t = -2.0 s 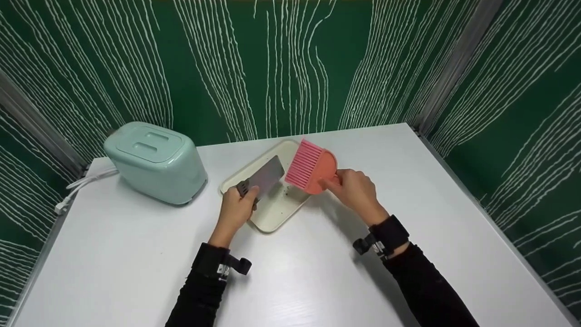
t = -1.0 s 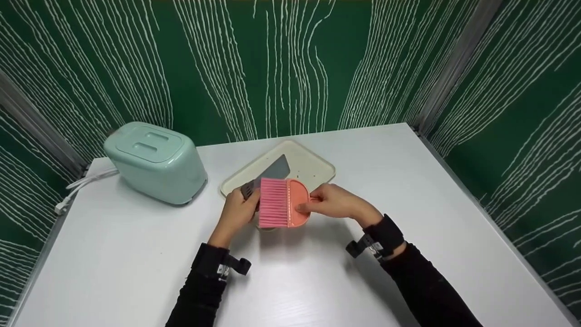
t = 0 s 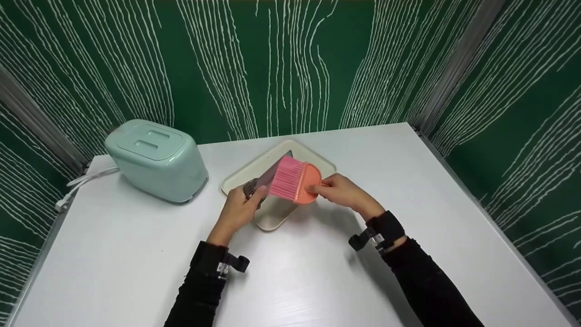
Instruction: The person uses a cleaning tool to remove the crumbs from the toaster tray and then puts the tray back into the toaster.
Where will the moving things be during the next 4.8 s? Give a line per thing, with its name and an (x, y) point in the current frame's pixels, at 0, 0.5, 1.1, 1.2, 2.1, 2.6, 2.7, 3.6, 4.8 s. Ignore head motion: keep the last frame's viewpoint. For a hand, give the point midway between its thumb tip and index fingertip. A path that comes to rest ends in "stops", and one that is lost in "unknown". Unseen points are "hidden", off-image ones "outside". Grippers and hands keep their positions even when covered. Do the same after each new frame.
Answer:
pink and orange hand brush: (300, 182) (304, 183) (307, 188) (305, 194) (286, 212) (292, 203) (293, 201) (302, 191) (302, 194)
left hand: (275, 193) (272, 190) (271, 189) (272, 188) (274, 187) (277, 181) stops
right hand: (324, 193) (333, 192) (336, 199) (333, 205) (314, 220) (316, 210) (317, 210) (330, 201) (330, 204)

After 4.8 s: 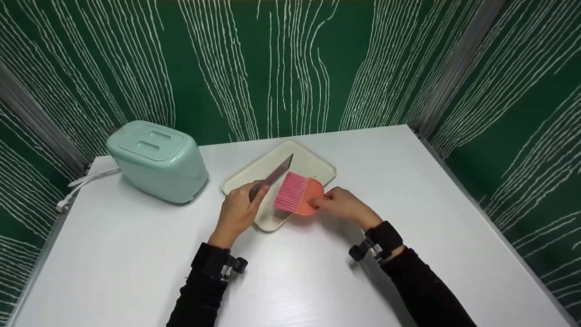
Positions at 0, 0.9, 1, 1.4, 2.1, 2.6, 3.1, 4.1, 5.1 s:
pink and orange hand brush: (302, 195) (317, 164) (317, 164) (316, 168) (315, 174) (298, 194) (301, 190) (303, 187) (307, 185)
left hand: (279, 185) (269, 193) (269, 193) (269, 193) (264, 190) (271, 189) (278, 184) stops
right hand: (329, 205) (341, 181) (340, 180) (340, 184) (342, 189) (326, 204) (327, 200) (331, 197) (336, 195)

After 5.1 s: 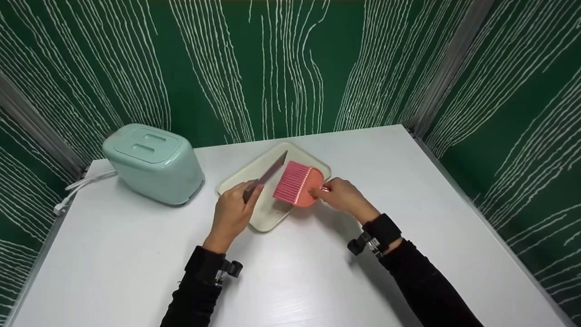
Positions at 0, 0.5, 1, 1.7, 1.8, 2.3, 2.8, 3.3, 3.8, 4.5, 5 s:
pink and orange hand brush: (301, 185) (310, 180) (326, 171) (319, 179) (313, 184) (307, 190) (307, 195) (307, 193) (309, 197) (326, 176) (346, 166)
left hand: (273, 184) (267, 188) (260, 190) (263, 190) (265, 190) (278, 185) (280, 188) (280, 190) (281, 189) (273, 187) (270, 190)
right hand: (330, 195) (334, 189) (349, 182) (342, 188) (339, 192) (333, 196) (333, 201) (332, 199) (335, 202) (349, 187) (368, 179)

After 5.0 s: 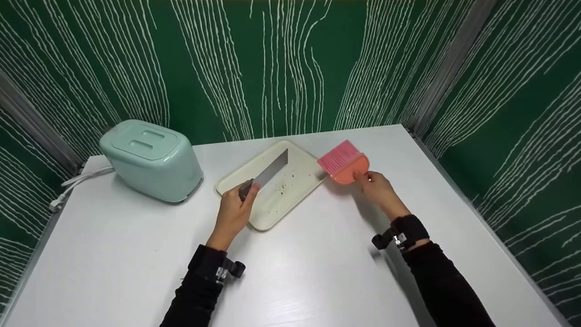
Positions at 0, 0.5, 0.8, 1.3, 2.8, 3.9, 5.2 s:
metal crumb tray: (268, 173) (263, 170) (259, 168) (253, 170) (275, 167) (285, 169) (266, 165)
pink and orange hand brush: (346, 165) (362, 166) (366, 168) (364, 174) stops
left hand: (270, 189) (265, 189) (260, 190) (255, 185) (280, 180) (286, 180) (281, 185)
right hand: (368, 178) (383, 180) (385, 182) (383, 188) (305, 182) (290, 179) (285, 188)

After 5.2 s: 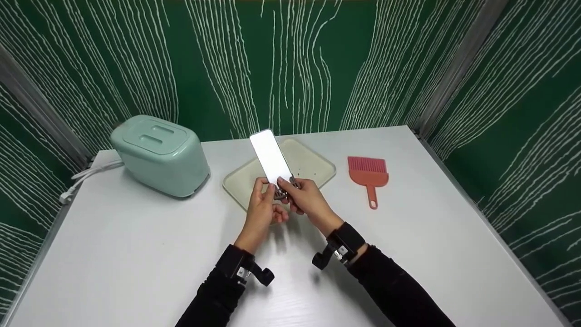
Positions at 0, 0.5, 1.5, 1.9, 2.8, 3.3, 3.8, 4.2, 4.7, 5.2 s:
metal crumb tray: (273, 163) (270, 167) (258, 177) (236, 187) (219, 192) stops
left hand: (288, 182) (288, 186) (230, 168) (195, 145) stops
right hand: (292, 185) (294, 186) (286, 191) (261, 198) (247, 197) (240, 195) (245, 193) (243, 195) (239, 199) (241, 190)

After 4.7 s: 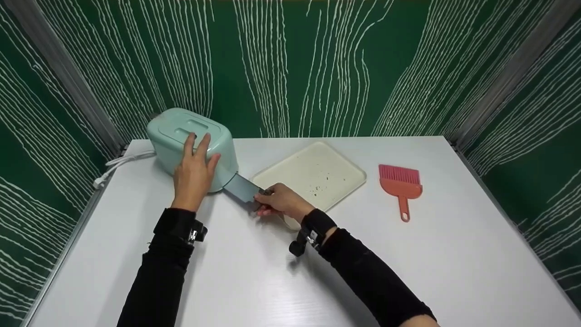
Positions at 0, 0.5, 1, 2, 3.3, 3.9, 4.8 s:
metal crumb tray: (245, 190) (244, 189) (241, 187) (234, 183) (232, 180) stops
right hand: (267, 200) (269, 190) (265, 187) (248, 191) (241, 186) stops

